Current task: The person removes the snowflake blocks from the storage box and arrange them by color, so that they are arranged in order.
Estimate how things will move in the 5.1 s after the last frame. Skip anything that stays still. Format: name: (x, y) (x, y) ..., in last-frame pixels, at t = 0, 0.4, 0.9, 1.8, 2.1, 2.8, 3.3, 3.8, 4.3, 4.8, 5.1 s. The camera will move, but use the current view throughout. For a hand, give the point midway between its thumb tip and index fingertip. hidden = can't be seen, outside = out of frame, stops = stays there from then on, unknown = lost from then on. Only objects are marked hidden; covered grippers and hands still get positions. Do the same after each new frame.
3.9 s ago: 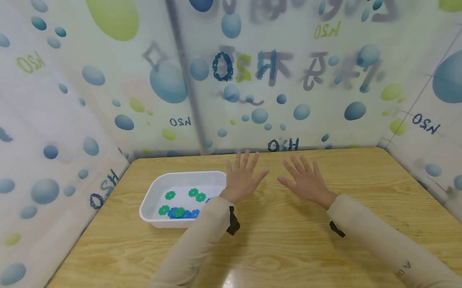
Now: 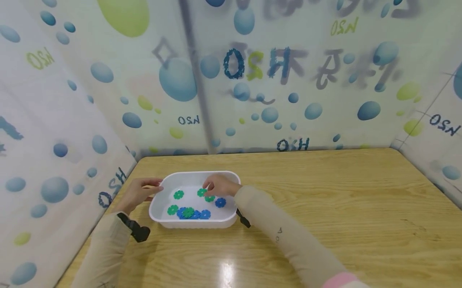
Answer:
green snowflake block: (209, 198) (209, 198) (208, 200) (207, 202) (208, 202) (212, 191) (235, 182) (254, 183) (257, 190) stops
right hand: (199, 192) (201, 197) (201, 199) (202, 203) (203, 201) (208, 188) (232, 179) (251, 180) (253, 188) stops

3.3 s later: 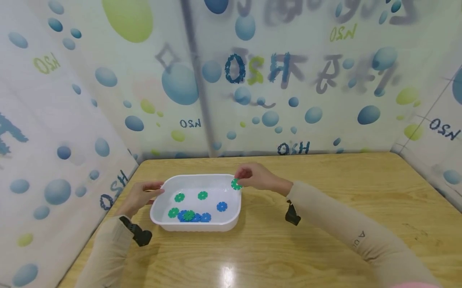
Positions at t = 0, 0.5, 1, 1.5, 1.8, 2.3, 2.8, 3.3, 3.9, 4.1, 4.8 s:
green snowflake block: (236, 184) (255, 185) (258, 193) stops
right hand: (232, 181) (252, 183) (254, 191) (253, 192) (253, 192) (252, 192) (247, 176) (217, 165) (194, 176) (194, 183) (193, 194)

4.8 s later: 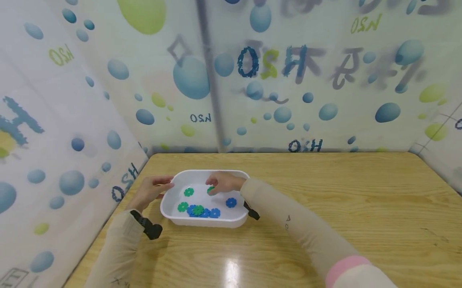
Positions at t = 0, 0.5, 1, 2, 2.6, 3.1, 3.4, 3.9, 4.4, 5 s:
green snowflake block: (212, 190) (213, 194) (215, 203) (216, 204) (216, 200) (244, 188) (262, 187) (275, 194) stops
right hand: (203, 190) (205, 196) (208, 202) (210, 203) (212, 197) (242, 184) (260, 184) (272, 190) stops

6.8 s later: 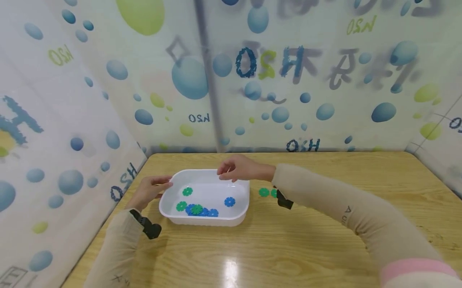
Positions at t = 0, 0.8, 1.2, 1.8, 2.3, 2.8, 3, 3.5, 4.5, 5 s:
green snowflake block: (197, 209) (197, 209) (197, 209) (197, 209) (196, 209) (196, 209) (196, 209) (196, 195) (241, 176) (281, 186)
right hand: (215, 178) (183, 175) (182, 181) (183, 198) (188, 208) (190, 209) (190, 207) (189, 192) (236, 174) (277, 182)

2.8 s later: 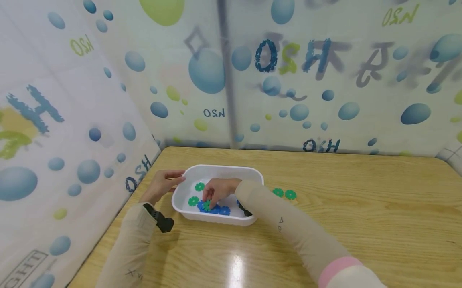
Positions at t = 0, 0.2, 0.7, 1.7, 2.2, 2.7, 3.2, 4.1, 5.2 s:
green snowflake block: (208, 206) (208, 205) (208, 191) (256, 176) (297, 188) (303, 195) stops
right hand: (202, 205) (202, 203) (202, 188) (251, 173) (293, 184) (299, 191) (300, 191) (299, 188) (220, 186)

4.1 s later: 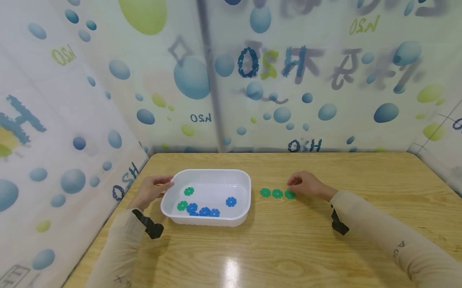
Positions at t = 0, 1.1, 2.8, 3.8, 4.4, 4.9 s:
green snowflake block: (189, 191) (189, 191) (189, 191) (192, 195) (195, 198) (196, 199)
right hand: (285, 186) (208, 187) (184, 189) (184, 194) (187, 198) (190, 199)

